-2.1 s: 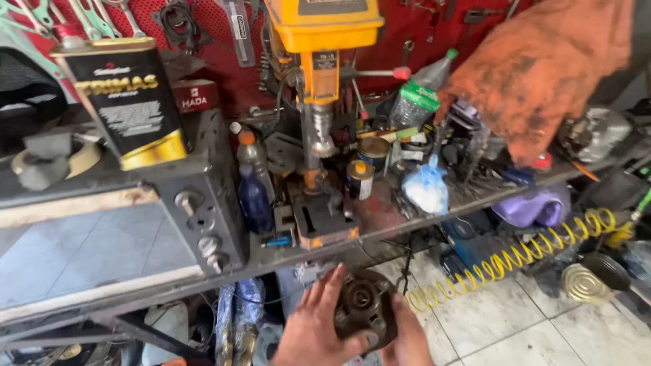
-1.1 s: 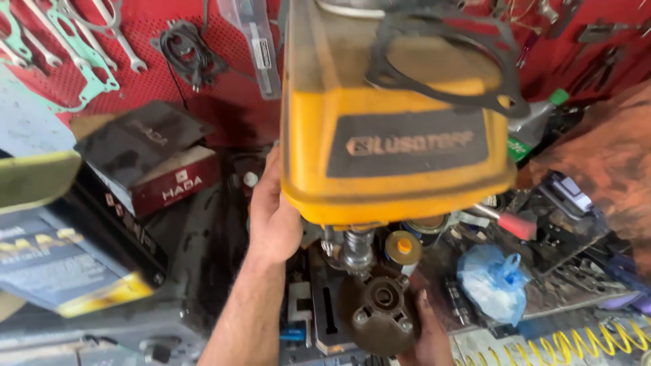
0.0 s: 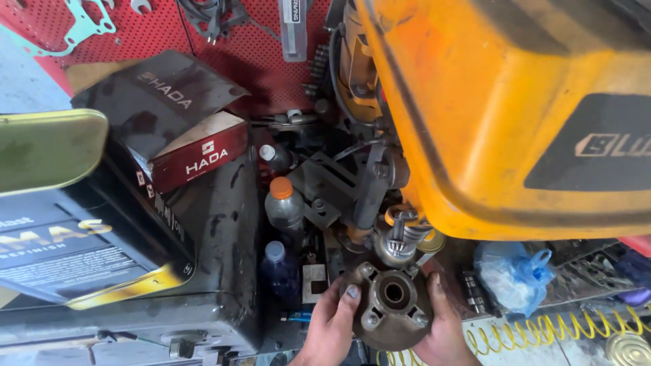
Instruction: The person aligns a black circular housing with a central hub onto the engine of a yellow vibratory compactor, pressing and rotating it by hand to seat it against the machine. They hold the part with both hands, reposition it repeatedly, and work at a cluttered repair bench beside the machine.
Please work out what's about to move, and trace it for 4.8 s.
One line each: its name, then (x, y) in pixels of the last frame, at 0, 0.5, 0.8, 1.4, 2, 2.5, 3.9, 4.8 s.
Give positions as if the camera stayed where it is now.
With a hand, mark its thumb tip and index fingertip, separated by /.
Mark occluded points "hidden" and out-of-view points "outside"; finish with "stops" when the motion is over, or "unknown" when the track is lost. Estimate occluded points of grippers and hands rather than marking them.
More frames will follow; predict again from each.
dark round metal hub with four studs: (391, 306) (399, 309) (404, 309) (385, 311) (388, 301) (381, 306) (401, 308) (408, 299)
left hand: (355, 288)/(366, 272) (359, 287)/(374, 274) (366, 287)/(379, 276) (352, 304)/(362, 289) (358, 291)/(366, 274) (341, 306)/(338, 282) (369, 284)/(377, 262) (389, 293)/(378, 253)
right hand: (436, 273)/(413, 250) (447, 278)/(414, 255) (452, 279)/(412, 268) (434, 290)/(406, 279) (429, 280)/(407, 269) (420, 278)/(393, 271) (445, 282)/(417, 265) (443, 285)/(413, 268)

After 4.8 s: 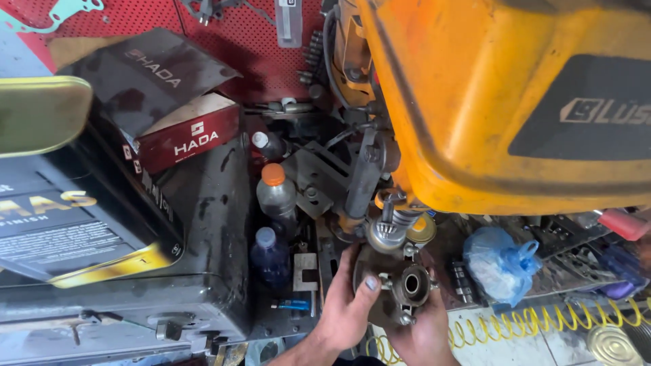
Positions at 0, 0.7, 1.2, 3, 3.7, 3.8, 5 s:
dark round metal hub with four studs: (395, 286) (391, 283) (362, 292) (393, 278) (382, 312) (369, 304) hidden
left hand: (375, 278)/(366, 240) (365, 257)/(371, 225) (340, 272)/(348, 240) (337, 265)/(339, 243) (336, 285)/(347, 260) (328, 287)/(340, 253) (341, 244)/(337, 221)
right hand: (430, 272)/(401, 256) (431, 276)/(406, 259) (394, 282)/(385, 268) (400, 306)/(399, 284) (410, 337)/(422, 296) (388, 332)/(413, 280) unknown

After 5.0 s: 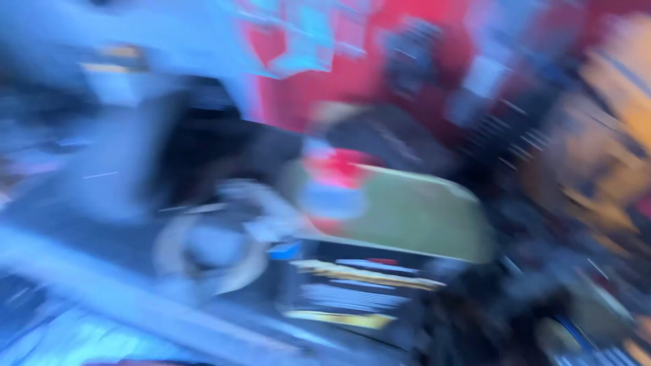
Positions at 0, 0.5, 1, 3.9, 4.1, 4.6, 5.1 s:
dark round metal hub with four studs: hidden (424, 324) (421, 344) (417, 352) (410, 334) (409, 326) (408, 364)
left hand: (415, 307)/(401, 277) (405, 306)/(394, 274) (411, 341)/(391, 284) (380, 328)/(385, 303) (373, 311)/(388, 290) (364, 301)/(387, 292) (377, 338)/(378, 319)

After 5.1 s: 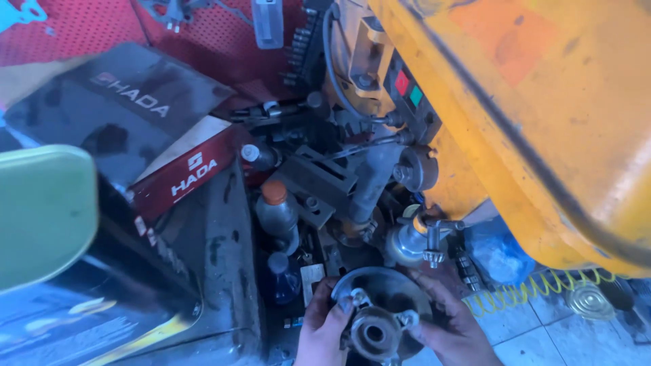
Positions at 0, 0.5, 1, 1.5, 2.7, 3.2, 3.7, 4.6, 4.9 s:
dark round metal hub with four studs: (380, 317) (408, 300) (425, 312) (414, 302) (443, 314) (432, 333) (438, 309) (446, 305) (446, 304)
left hand: (345, 302)/(346, 282) (374, 292)/(372, 270) (393, 297)/(394, 277) (385, 291)/(383, 267) (388, 248)/(404, 255) (395, 276)/(416, 273) (400, 320)/(396, 275) (412, 303)/(414, 272) (410, 301)/(415, 269)
right hand: (414, 330)/(412, 278) (444, 316)/(432, 263) (459, 329)/(450, 272) (452, 318)/(441, 269) (486, 318)/(465, 278) (474, 332)/(440, 283) (477, 297)/(452, 273) (488, 295)/(471, 276) (489, 295)/(468, 277)

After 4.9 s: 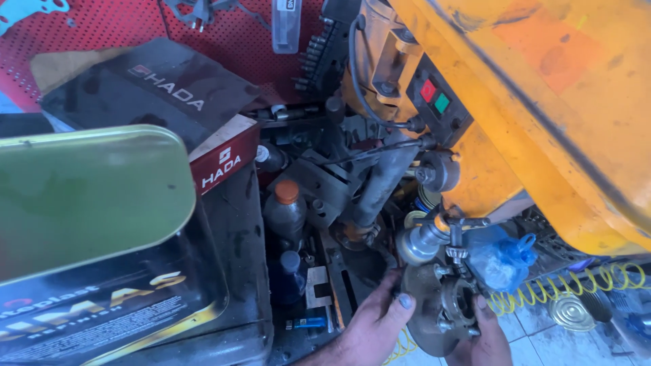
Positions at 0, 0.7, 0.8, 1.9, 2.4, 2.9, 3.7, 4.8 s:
dark round metal hub with four studs: (441, 306) (431, 312) (432, 315) (424, 309) (420, 308) (416, 307) (419, 311) (423, 310)
left hand: (411, 299)/(414, 271) (398, 307)/(405, 273) (400, 322)/(403, 274) (373, 275)/(388, 270) (370, 272)/(391, 270) (367, 274)/(383, 276) (372, 285)/(384, 270) (376, 282)/(387, 263)
right hand: (480, 299)/(461, 282) (469, 311)/(443, 288) (475, 320)/(446, 294) (472, 308)/(451, 281) (465, 302)/(444, 277) (467, 310)/(442, 275) (463, 321)/(442, 273) (466, 316)/(449, 274)

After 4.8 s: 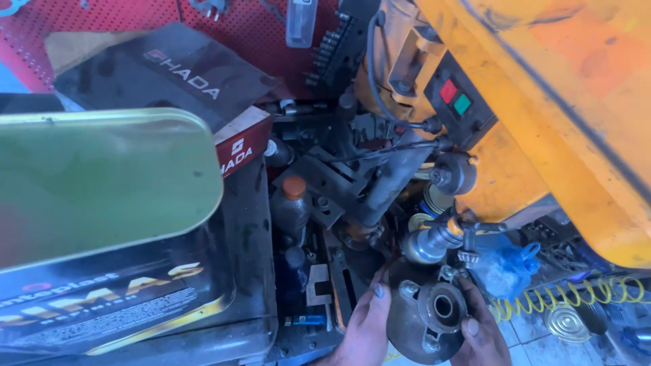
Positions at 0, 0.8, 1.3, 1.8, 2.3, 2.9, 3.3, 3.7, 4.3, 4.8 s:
dark round metal hub with four studs: (427, 312) (420, 307) (428, 303) (430, 304) (422, 315) (416, 321) (432, 314) (427, 306) (427, 306) (407, 301)
left hand: (381, 281)/(393, 263) (376, 280)/(381, 271) (381, 267)/(387, 265) (382, 267)/(387, 262) (375, 275)/(379, 269) (374, 291)/(383, 273) (386, 278)/(382, 265) (382, 267)/(384, 263) (381, 262)/(385, 266) (364, 262)/(384, 266)
right hand: (472, 321)/(454, 276) (465, 315)/(447, 277) (473, 311)/(452, 274) (475, 309)/(455, 272) (470, 324)/(449, 277) (462, 326)/(437, 274) (471, 307)/(449, 274) (468, 300)/(450, 267) (466, 310)/(459, 270) (442, 310)/(443, 273)

